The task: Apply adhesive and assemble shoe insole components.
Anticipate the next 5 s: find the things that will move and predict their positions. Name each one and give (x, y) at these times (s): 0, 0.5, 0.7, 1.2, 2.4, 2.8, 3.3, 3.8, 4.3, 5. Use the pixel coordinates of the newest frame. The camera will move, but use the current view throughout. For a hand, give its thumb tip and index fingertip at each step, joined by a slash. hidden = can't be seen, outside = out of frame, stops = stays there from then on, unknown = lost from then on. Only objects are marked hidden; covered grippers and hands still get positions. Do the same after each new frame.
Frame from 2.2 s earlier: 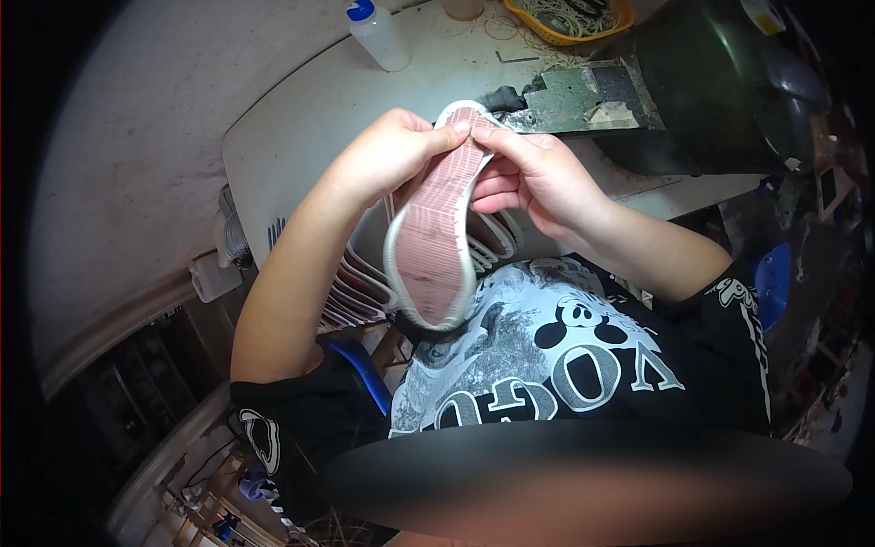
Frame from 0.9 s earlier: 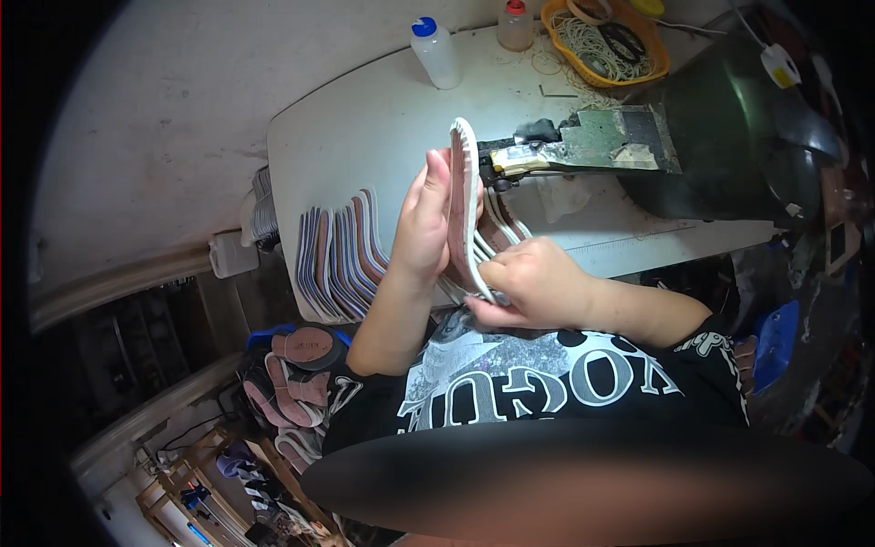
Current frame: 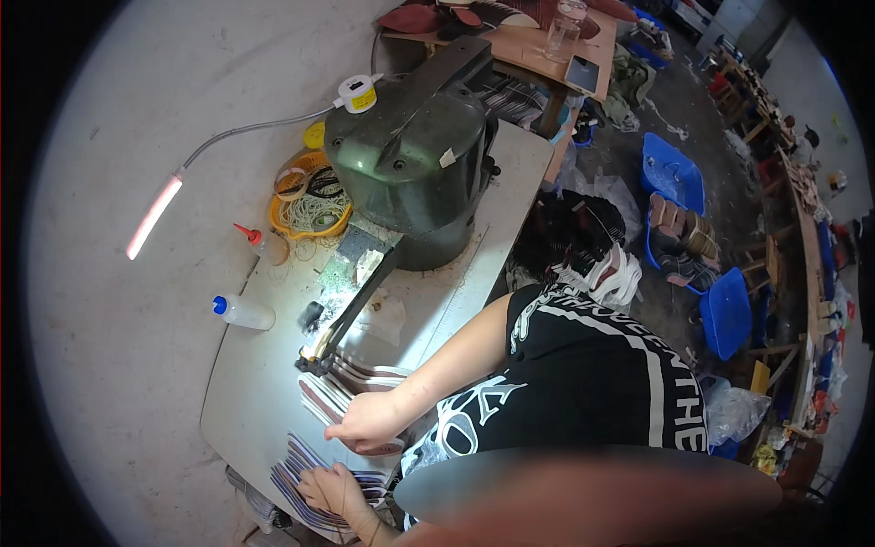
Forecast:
pink insole with white edging: (328, 408) (351, 449) stops
pink insole with white edging: (317, 462) (312, 467) (287, 427) (317, 406) (308, 391) (320, 369) (324, 354) (322, 355) (301, 362) (302, 385)
left hand: (337, 470)/(328, 479) (313, 483)/(314, 487) (354, 452)/(353, 456) (294, 406)/(297, 387) (309, 378)/(295, 372) (291, 347)/(283, 347) (292, 327)/(288, 340) (284, 324)/(290, 336) (310, 360)/(297, 336) (302, 357)/(294, 362)
right hand: (360, 449)/(333, 437) (334, 470)/(322, 453) (318, 443)/(325, 444) (326, 373)/(332, 397) (329, 393)/(337, 397) (353, 377)/(350, 378) (350, 360)/(348, 365) (356, 381)/(361, 393) (320, 365)/(323, 383) (317, 355)/(319, 373)

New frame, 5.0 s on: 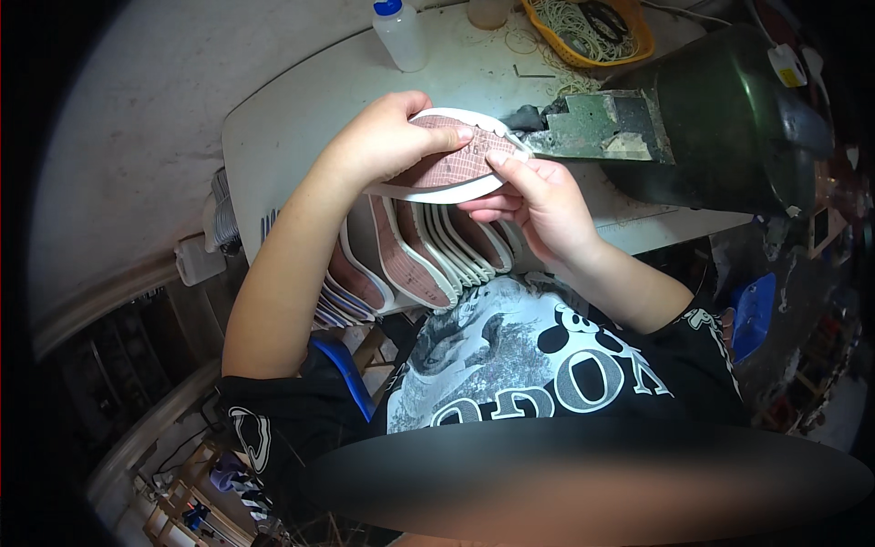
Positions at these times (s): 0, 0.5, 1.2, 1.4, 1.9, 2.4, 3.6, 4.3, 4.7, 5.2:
pink insole with white edging: (431, 161) (475, 223) (497, 201) (496, 193) (485, 139) (467, 124) (442, 226) (513, 240) (528, 201) (471, 192)
left hand: (466, 136)/(436, 127) (490, 154)/(450, 189) (486, 159)/(457, 185) (475, 139)/(449, 168) (445, 78)/(396, 63) (472, 136)/(447, 106) (473, 149)/(454, 173) (489, 143)/(470, 185) (479, 128)/(449, 175) (432, 94)/(437, 124)
right hand: (501, 156)/(471, 170) (501, 182)/(486, 181) (505, 266)/(495, 256) (514, 272)/(506, 273) (494, 182)/(483, 193) (499, 159)/(470, 168) (507, 144)/(481, 161) (513, 172)/(495, 184) (553, 225)/(536, 225) (490, 218)/(478, 217)

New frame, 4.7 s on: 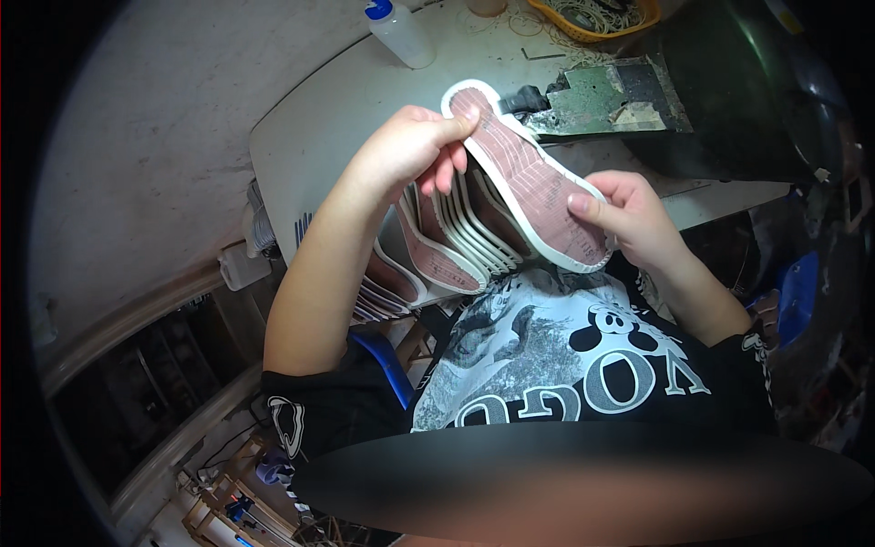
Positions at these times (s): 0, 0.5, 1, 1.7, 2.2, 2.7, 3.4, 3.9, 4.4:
pink insole with white edging: (529, 181) (474, 166) (440, 272) (440, 243) stops
pink insole with white edging: (387, 273) (387, 273) (387, 273) (359, 240) (331, 234) (330, 211) (480, 236) (479, 200) (483, 169)
left hand: (483, 114)/(460, 163) (431, 87)/(443, 115) (408, 194)/(452, 219) (395, 260)/(379, 260) (346, 271)/(343, 283) (366, 287)/(364, 304) (467, 196)/(471, 158) (481, 181)/(466, 153) (465, 101)/(446, 95)
right hand: (569, 204)/(555, 205) (501, 202)/(491, 202) (470, 310)/(467, 289) (488, 423)/(411, 381) (467, 443)/(285, 406) (409, 303)/(394, 181) (557, 199)/(503, 225) (510, 220)/(522, 229) (522, 216)/(498, 209)

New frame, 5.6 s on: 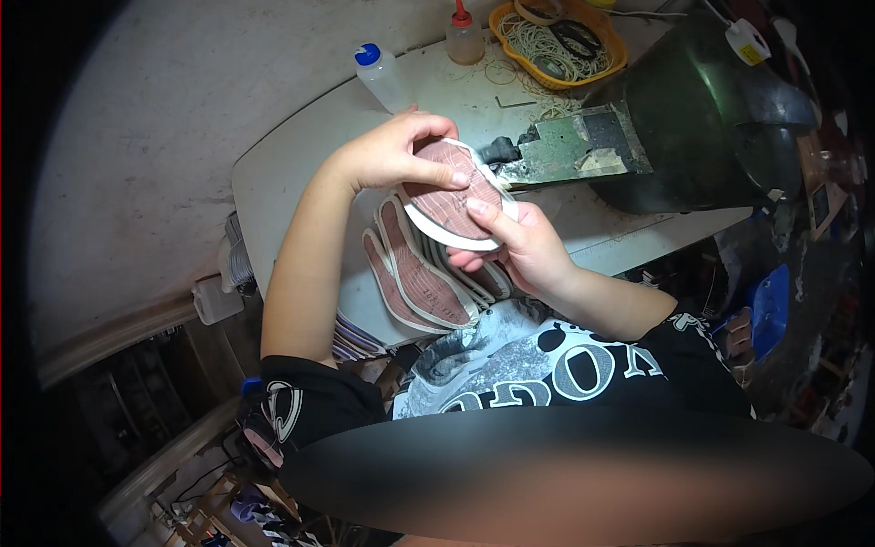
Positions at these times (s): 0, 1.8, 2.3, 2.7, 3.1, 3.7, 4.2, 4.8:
pink insole with white edging: (448, 185) (469, 224) (469, 205) (452, 175) (443, 178) (435, 187) (404, 240) (485, 244)
left hand: (459, 186)/(450, 157) (465, 206)/(447, 227) (443, 154)/(425, 196) (434, 136)/(396, 125) (457, 185)/(438, 160) (449, 181)/(433, 173) (448, 180)/(431, 198) (459, 176)/(436, 222)
right hand: (477, 207)/(454, 223) (487, 222)/(476, 220) (490, 281)/(475, 289) (475, 224)/(454, 238) (475, 206)/(448, 214) (472, 187)/(447, 202) (475, 178)/(452, 194) (495, 268)/(482, 262)

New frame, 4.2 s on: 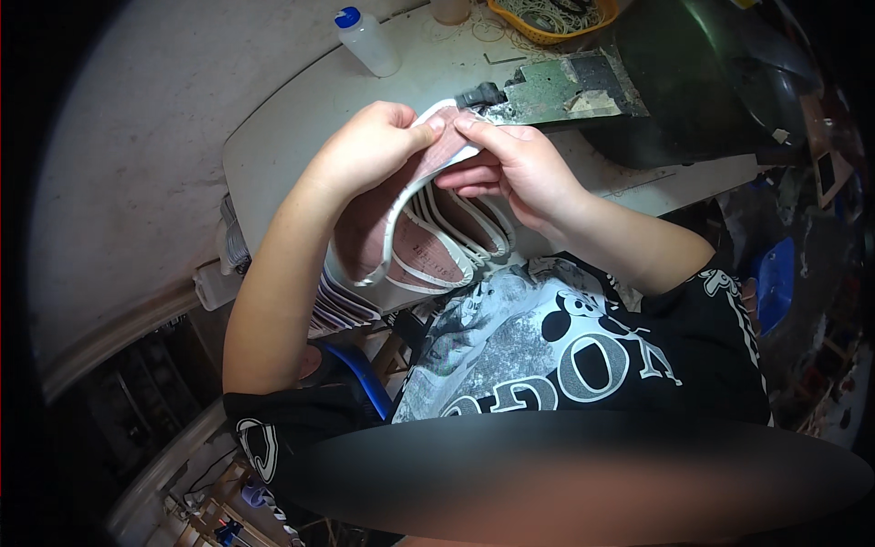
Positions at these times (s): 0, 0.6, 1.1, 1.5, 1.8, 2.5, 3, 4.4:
pink insole with white edging: (396, 189) (482, 187) (464, 159) (406, 228) (415, 250) (356, 257) (355, 256) (377, 237)
left hand: (441, 127)/(424, 148) (451, 120)/(429, 169) (427, 94)/(402, 142) (378, 152)/(410, 157) (386, 179)/(421, 167) (383, 248)/(326, 206) (374, 262)/(321, 225) (392, 243)/(359, 196)
right hand: (467, 118)/(445, 139) (493, 209)/(479, 207) (498, 167)/(479, 174) (413, 301)/(426, 286) (411, 229)/(446, 216) (340, 219)/(340, 191) (341, 184)/(349, 165) (388, 198)/(397, 193)

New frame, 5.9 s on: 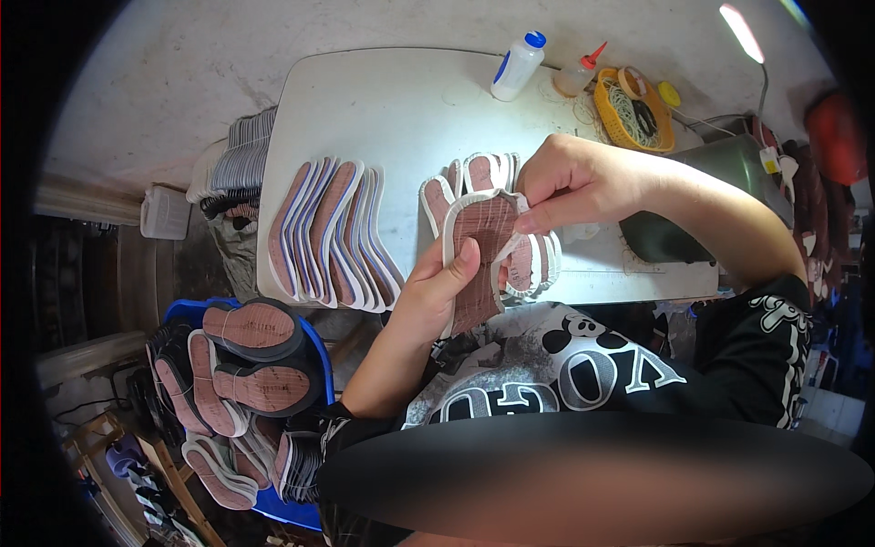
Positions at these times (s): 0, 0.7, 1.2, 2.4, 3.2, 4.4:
pink insole with white edging: (480, 257) (359, 185) (364, 171) (352, 194) (363, 182) (394, 181)
white glue bottle with blue cap: (517, 67) (517, 67) (517, 67) (517, 67) (475, 74) (482, 102)
left hand: (464, 245)/(491, 223) (273, 162)/(284, 137) (316, 166)/(371, 120) (327, 200)/(368, 142) (349, 168)/(376, 140) (378, 163)/(415, 137)
right hand: (526, 228)/(552, 223) (491, 212)/(462, 167) (488, 148)/(517, 155) (530, 136)/(565, 131) (484, 98)/(457, 45) (519, 110)/(462, 80)

